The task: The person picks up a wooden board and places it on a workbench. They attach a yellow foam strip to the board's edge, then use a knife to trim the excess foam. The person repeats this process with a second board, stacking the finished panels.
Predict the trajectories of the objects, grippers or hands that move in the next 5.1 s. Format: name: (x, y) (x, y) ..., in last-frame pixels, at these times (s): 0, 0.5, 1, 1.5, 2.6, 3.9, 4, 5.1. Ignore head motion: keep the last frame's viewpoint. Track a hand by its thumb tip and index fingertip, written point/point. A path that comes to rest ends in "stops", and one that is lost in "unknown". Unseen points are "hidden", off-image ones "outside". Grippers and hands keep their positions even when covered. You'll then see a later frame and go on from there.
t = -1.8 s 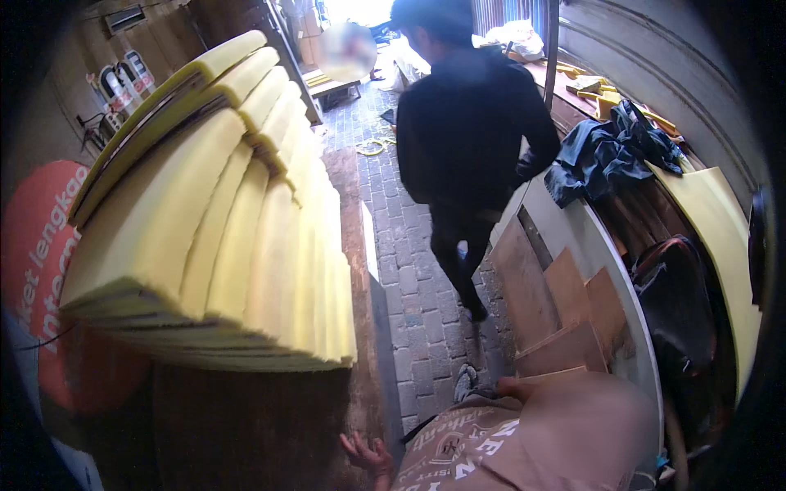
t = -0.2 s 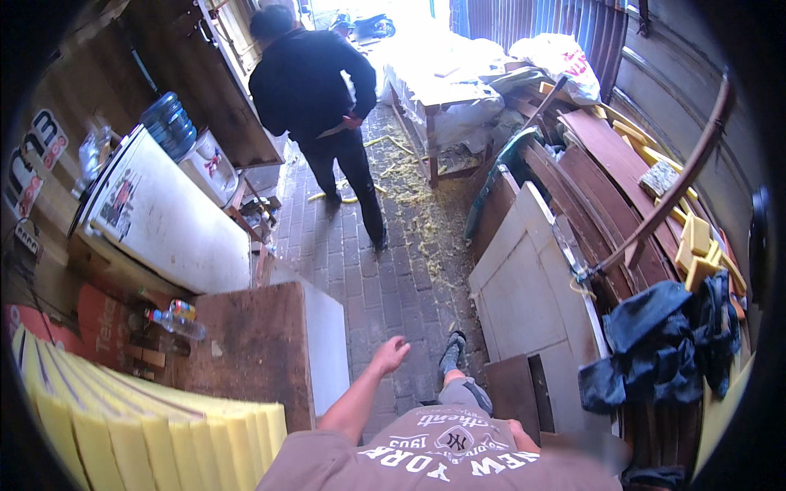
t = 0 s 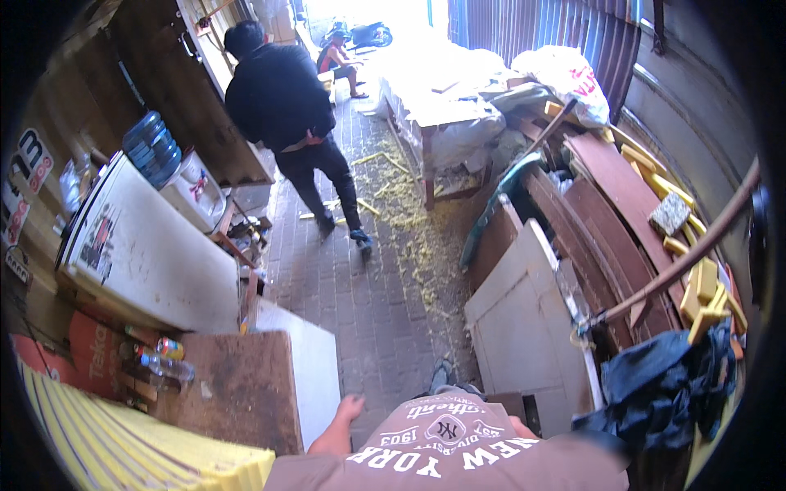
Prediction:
left hand: (366, 398)/(357, 396) (386, 368)/(382, 373) (333, 220)/(330, 226) (312, 208)/(308, 216) (312, 125)/(311, 129) (380, 76)/(379, 79) (383, 75)/(383, 81) (382, 52)/(385, 56)
right hand: (494, 419)/(496, 422) (405, 129)/(377, 127) (365, 69)/(324, 58) (342, 43)/(316, 39) (375, 127)/(378, 131) (397, 85)/(398, 91) (396, 82)/(396, 89) (381, 61)/(387, 64)

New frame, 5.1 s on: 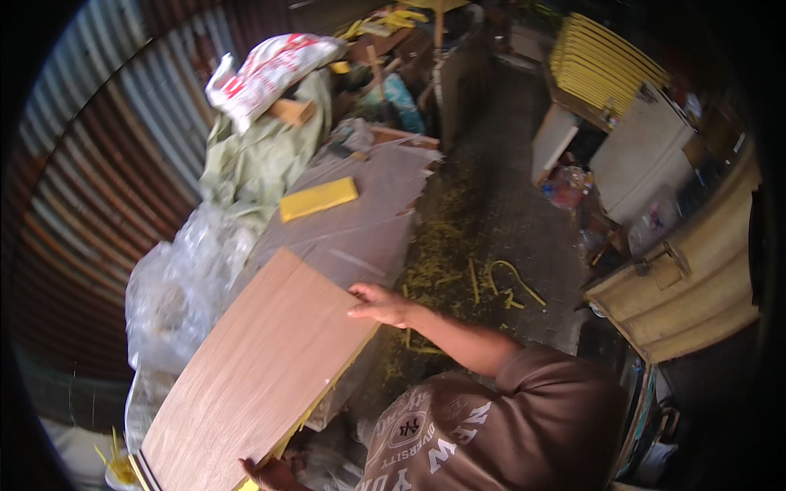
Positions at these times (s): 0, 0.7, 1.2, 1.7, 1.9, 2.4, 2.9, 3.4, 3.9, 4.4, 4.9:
foam-backed plywood board: (255, 366) (266, 333) (284, 329) (318, 305) (330, 282) (343, 203) (373, 198) (374, 194) (383, 182) stops
small yellow foam block: (318, 198) (318, 198) (317, 205) (288, 193) stops
black sanding paddle with wooden handle: (345, 152) (345, 152) (345, 152) (327, 149) (341, 159) (390, 127) (416, 115) (460, 152) (406, 120) (440, 136) (452, 141)
left hand: (249, 465)/(254, 453) (252, 394)/(255, 387) (275, 403)/(274, 395) (347, 370)/(336, 367) (354, 328)/(344, 325) (367, 225)/(371, 232) (411, 192)/(415, 199) (408, 194)/(401, 199) (406, 157)/(387, 151) stops
right hand: (345, 318)/(340, 308) (375, 229)/(375, 237) (353, 211)/(343, 187) (334, 178)/(324, 162) (352, 178)/(352, 166) (402, 136)/(405, 138) (427, 125)/(432, 119) (468, 155)/(470, 161) (417, 123)/(416, 129) (446, 137)/(443, 144) (459, 141)/(455, 146)

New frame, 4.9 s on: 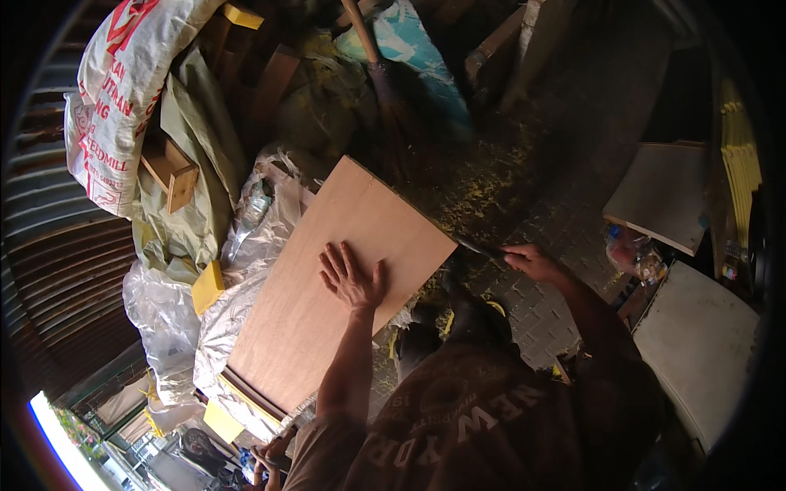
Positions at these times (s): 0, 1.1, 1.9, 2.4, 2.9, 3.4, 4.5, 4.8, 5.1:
foam-backed plywood board: (334, 280) (334, 280) (334, 280) (334, 280) (334, 280) (336, 278) (333, 250) stops
black sanding paddle with wooden handle: (481, 249) (493, 256) (427, 203) (417, 156) (509, 269) (466, 243) (463, 283) (385, 363) (415, 328)
left hand: (381, 265)/(341, 245) (382, 263)/(342, 243) (377, 259)/(338, 240) (378, 262)/(343, 238) (384, 264)/(349, 240) (273, 309)/(249, 297) unknown
right hand: (496, 249)/(488, 240) (509, 256)/(505, 245) (451, 215)/(446, 204) (444, 170)/(437, 162) (527, 276)/(524, 271) (465, 247)/(461, 237) (450, 299)/(453, 282) (396, 360)/(399, 341) (413, 334)/(413, 318)

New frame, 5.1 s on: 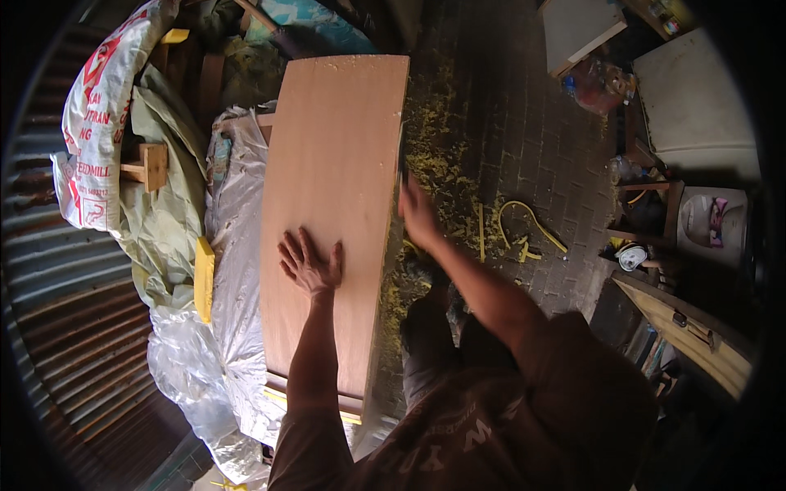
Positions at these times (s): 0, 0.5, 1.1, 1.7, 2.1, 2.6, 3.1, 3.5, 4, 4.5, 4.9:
black sanding paddle with wooden handle: (403, 166) (395, 243) (402, 296) (396, 243) (391, 249) (387, 339) (378, 349) (381, 350) (376, 405) (376, 416) (369, 380)
right hand: (412, 189)/(406, 181) (397, 259)/(394, 241) (414, 324)/(408, 307) (410, 244)/(403, 227) (399, 272)/(397, 254) (396, 352)/(394, 335) (387, 366)/(386, 346) (383, 368)/(383, 350) (386, 412)/(387, 393) (389, 427)/(388, 411) (372, 397)/(375, 377)

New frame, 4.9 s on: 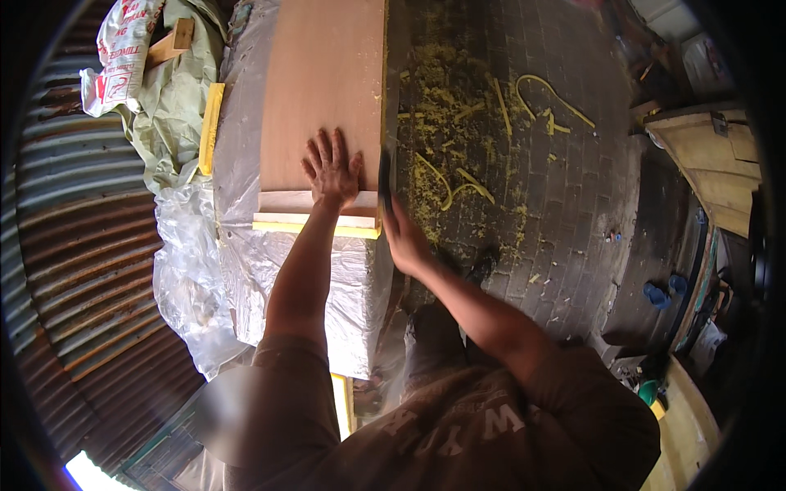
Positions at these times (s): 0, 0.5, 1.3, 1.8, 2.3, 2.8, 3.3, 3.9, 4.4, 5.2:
black sanding paddle with wooden handle: (386, 182) (392, 257) (391, 182) (395, 241) (441, 203) (406, 17) (416, 114) (412, 91) (444, 62) (398, 17)
right hand: (391, 206)/(394, 183) (404, 271)/(403, 248) (395, 212)/(396, 192) (389, 267)/(386, 255) (446, 216)/(442, 212) (413, 30)/(409, 30) (426, 139)/(421, 128) (412, 135)/(415, 121) (452, 76)/(452, 69) (408, 33)/(412, 28)

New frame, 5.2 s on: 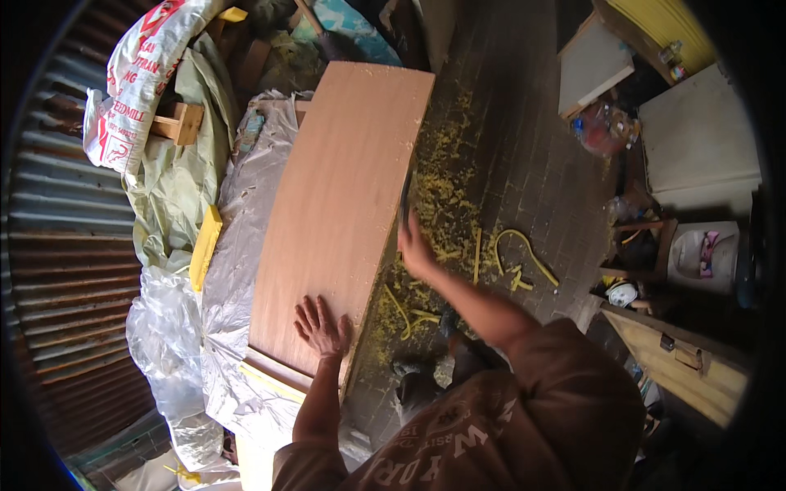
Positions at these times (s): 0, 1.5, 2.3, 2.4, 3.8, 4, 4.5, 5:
foam-backed plywood board: (338, 215) (287, 178) (321, 249) (319, 249) (326, 194) stops
black sanding paddle with wooden handle: (407, 200) (465, 30) (250, 229) (261, 228) (401, 95) (416, 81) (472, 98) (373, 90)
left hand: (346, 315)/(319, 294) (292, 313)/(322, 270) (358, 305)/(367, 288) (360, 304)/(372, 288) unknown
right hand: (408, 230)/(415, 213) (444, 107)/(459, 94) (278, 230)/(276, 212) (287, 237)/(290, 220) (423, 102)/(419, 88) (437, 90)/(432, 76) (485, 105)/(480, 90) (398, 94)/(390, 82)

